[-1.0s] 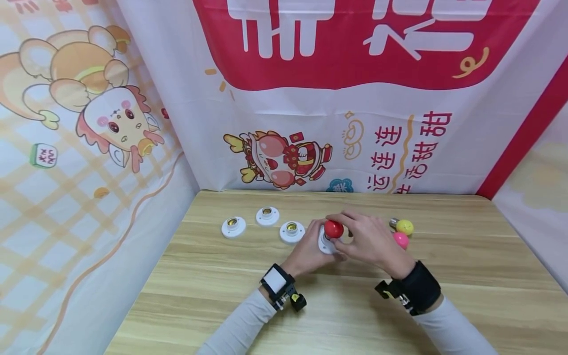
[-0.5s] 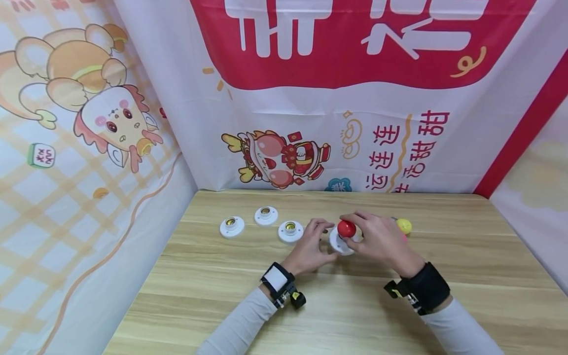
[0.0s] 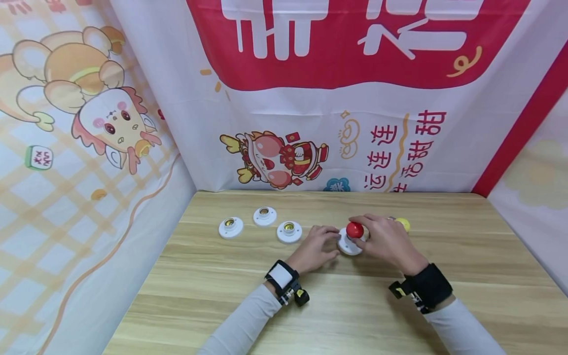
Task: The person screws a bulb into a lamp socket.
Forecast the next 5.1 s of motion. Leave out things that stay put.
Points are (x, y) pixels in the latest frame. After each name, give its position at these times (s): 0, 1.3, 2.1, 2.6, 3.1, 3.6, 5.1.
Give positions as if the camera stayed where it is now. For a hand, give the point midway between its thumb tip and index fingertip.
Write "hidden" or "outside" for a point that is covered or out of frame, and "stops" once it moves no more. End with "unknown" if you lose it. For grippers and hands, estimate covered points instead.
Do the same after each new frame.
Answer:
green bulb: hidden hidden (379, 238) (380, 237) (380, 237) (383, 233) (377, 220)
white lamp socket: (289, 231) (289, 231) (289, 231) (291, 231) (292, 231) (292, 233) (315, 235)
left hand: (335, 244) (338, 250) (297, 230) (289, 229) (289, 230) (291, 233) (313, 235)
right hand: (347, 230) (353, 226) (376, 232) (377, 236) (374, 237) (375, 233) (366, 222)

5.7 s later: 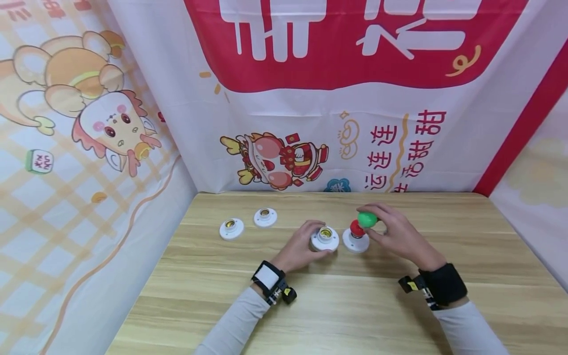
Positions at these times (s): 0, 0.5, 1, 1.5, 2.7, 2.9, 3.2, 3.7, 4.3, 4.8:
green bulb: (367, 220) (359, 220) (347, 223) (341, 227) stops
white lamp socket: (325, 238) (331, 238) (335, 239) (334, 240) stops
left hand: (323, 238) (331, 238) (335, 239) stops
right hand: (356, 221) (349, 220) (338, 224) (333, 228) (333, 227) (334, 229) stops

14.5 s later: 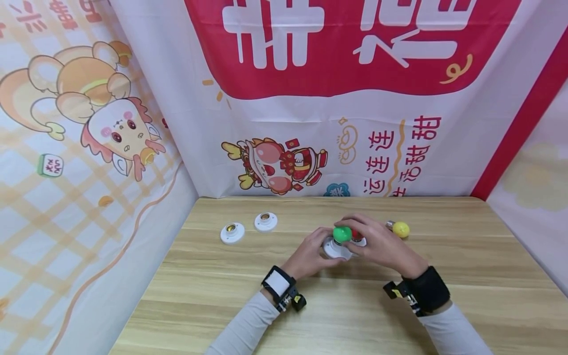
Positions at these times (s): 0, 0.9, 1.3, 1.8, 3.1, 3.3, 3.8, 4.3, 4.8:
left hand: (338, 245) (338, 245) (339, 245) (340, 246) (340, 240) (340, 238) (334, 240) (328, 241) (326, 242)

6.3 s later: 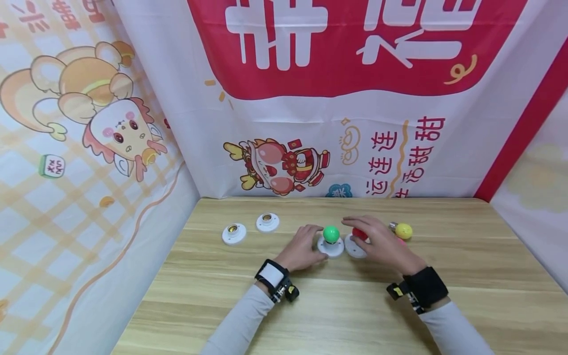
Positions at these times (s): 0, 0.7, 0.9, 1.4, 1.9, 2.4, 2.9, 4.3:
white lamp socket: (268, 222) (268, 222) (268, 222) (273, 221) (272, 223) (274, 223) (277, 223) (306, 240)
pink bulb: (396, 242) (396, 242) (396, 242) (396, 243) (395, 243) (392, 238) (392, 233) (378, 227)
left hand: (321, 242) (284, 218) (277, 217) (271, 219) (269, 221) (270, 221) (273, 223) (305, 240)
right hand: (341, 231) (379, 234) (381, 235) (385, 240) (385, 242) (381, 237) (379, 232) (369, 225)

